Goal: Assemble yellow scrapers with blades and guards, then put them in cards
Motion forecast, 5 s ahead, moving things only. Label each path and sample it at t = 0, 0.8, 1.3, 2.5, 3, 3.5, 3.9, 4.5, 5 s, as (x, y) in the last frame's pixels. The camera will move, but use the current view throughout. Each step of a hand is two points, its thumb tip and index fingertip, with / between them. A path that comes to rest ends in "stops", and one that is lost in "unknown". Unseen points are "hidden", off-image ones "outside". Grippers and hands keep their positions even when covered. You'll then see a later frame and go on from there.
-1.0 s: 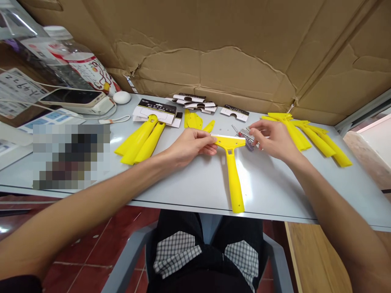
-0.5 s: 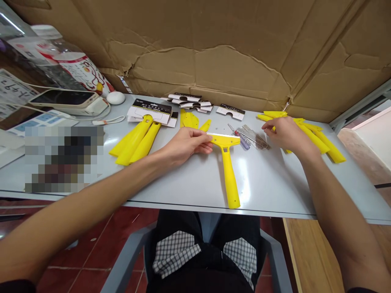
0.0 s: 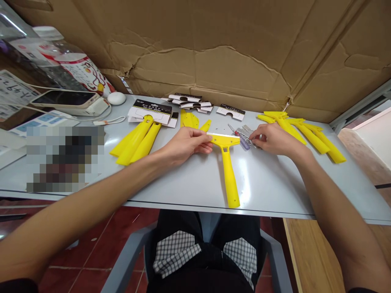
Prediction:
yellow scraper with blade: (228, 164) (227, 164) (228, 164) (228, 164) (233, 163) (236, 173) (234, 172) (230, 163) (229, 165)
left hand: (213, 137)/(214, 143) (212, 136)/(213, 143) (213, 137)/(214, 142) (213, 137)/(214, 141) (217, 137)/(217, 144) (222, 144)/(221, 151) (221, 143)/(220, 151) (216, 137)/(216, 142) (218, 140)/(216, 144)
right hand: (256, 140)/(249, 141) (254, 141)/(251, 144) (244, 140)/(245, 142) (249, 142)/(245, 144) (240, 131)/(238, 133) (225, 145)/(223, 148) (228, 142)/(224, 146) (229, 142)/(232, 138) (227, 142)/(231, 139)

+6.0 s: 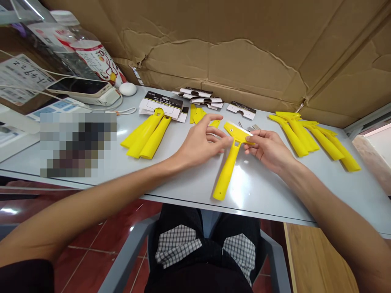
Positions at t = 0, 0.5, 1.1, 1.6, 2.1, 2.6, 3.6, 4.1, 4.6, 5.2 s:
yellow scraper with blade: (231, 158) (224, 161) (222, 149) (222, 150) (220, 148) (211, 150) (208, 150) (207, 150) (209, 154) (209, 157)
left hand: (234, 140)/(224, 120) (232, 153)/(233, 128) (231, 149)/(232, 131) (229, 148)/(232, 131) (226, 150)/(232, 133) (228, 148)/(223, 145) (227, 145)/(218, 146) (228, 145)/(220, 145) (230, 149)/(222, 150) (232, 153)/(225, 154)
right hand: (242, 140)/(249, 137) (240, 141)/(248, 136) (237, 144)/(248, 140) (237, 144)/(240, 133) (235, 143)/(239, 132) (261, 123)/(261, 126) (265, 145)/(259, 148) (264, 143)/(260, 148) (248, 136)/(247, 140) (240, 141)/(239, 144)

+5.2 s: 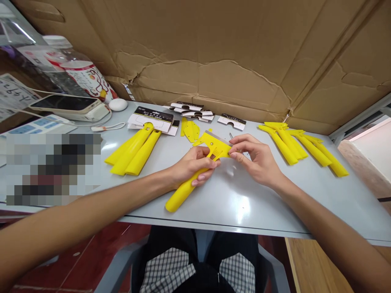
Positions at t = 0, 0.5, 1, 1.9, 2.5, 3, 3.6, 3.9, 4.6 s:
yellow scraper with blade: (199, 171) (198, 172) (199, 169) (198, 166) (198, 166) (198, 164) (194, 160) stops
left hand: (221, 166)/(215, 166) (222, 166)/(216, 167) (219, 163)/(211, 163) (218, 159)/(210, 160) (218, 159)/(210, 160) (217, 156)/(210, 156) (214, 150)/(205, 150) stops
right hand: (230, 153)/(229, 156) (229, 153)/(228, 155) (251, 131)/(248, 136) (256, 150)/(259, 150) (236, 156)/(236, 149) (243, 152)/(235, 146) (247, 154)/(233, 145) (248, 153)/(233, 145) (251, 149)/(236, 144)

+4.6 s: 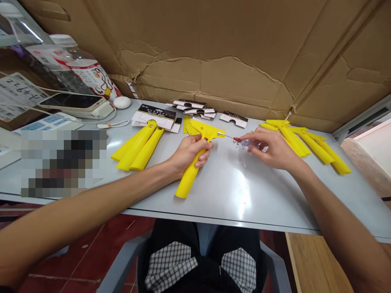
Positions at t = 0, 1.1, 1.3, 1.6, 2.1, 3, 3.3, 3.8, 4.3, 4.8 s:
left hand: (216, 146)/(209, 146) (216, 147)/(209, 146) (217, 149)/(209, 145) (217, 151)/(211, 147) stops
right hand: (252, 146)/(238, 140) (251, 148)/(235, 141) (253, 147)/(236, 141) (252, 147)/(236, 143) (245, 149)/(238, 148) (250, 149)/(245, 147) (250, 146)/(242, 148) (250, 145)/(249, 144) (248, 146)/(246, 145) (246, 144)/(253, 145)

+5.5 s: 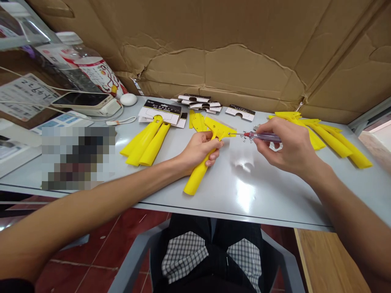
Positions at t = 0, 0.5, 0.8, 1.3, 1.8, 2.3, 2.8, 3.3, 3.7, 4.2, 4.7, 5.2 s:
right hand: (257, 139)/(256, 138) (256, 140)/(255, 142) (258, 141)/(250, 145) (264, 143)/(256, 147) (256, 143)/(255, 138) (256, 135)/(261, 136) (256, 138)/(260, 137) (258, 140)/(258, 139) (256, 138)/(258, 137) (255, 137)/(258, 138) (257, 144)/(255, 138) (254, 141)/(255, 140)

